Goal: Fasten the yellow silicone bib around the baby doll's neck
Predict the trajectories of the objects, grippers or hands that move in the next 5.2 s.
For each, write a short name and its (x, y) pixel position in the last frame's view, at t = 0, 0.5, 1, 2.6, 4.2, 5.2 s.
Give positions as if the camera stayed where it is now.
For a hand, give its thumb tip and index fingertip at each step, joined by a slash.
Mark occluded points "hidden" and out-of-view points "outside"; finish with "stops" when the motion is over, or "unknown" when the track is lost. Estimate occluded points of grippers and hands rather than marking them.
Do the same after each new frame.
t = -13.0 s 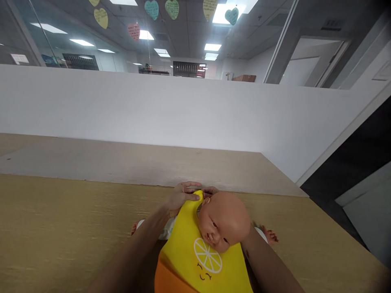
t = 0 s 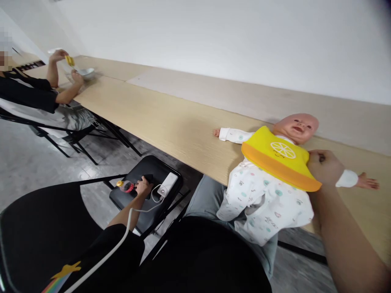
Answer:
baby doll in white pajamas: (276, 165) (276, 165) (276, 165) (266, 167) (259, 279) (258, 279)
yellow silicone bib with orange pocket: (280, 157) (280, 157) (280, 157) (271, 161) (235, 270) (230, 254)

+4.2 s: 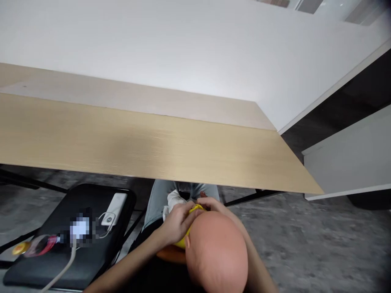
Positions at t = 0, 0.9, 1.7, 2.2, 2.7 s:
baby doll in white pajamas: (199, 236) (198, 238) (194, 232) (196, 217) (207, 189)
yellow silicone bib with orange pocket: (178, 243) (174, 234) (165, 240) (221, 227) (200, 200)
left hand: (201, 213)/(201, 218) (181, 195)/(182, 204) (173, 235)/(183, 209) (186, 220)/(183, 219) (189, 163)/(191, 168)

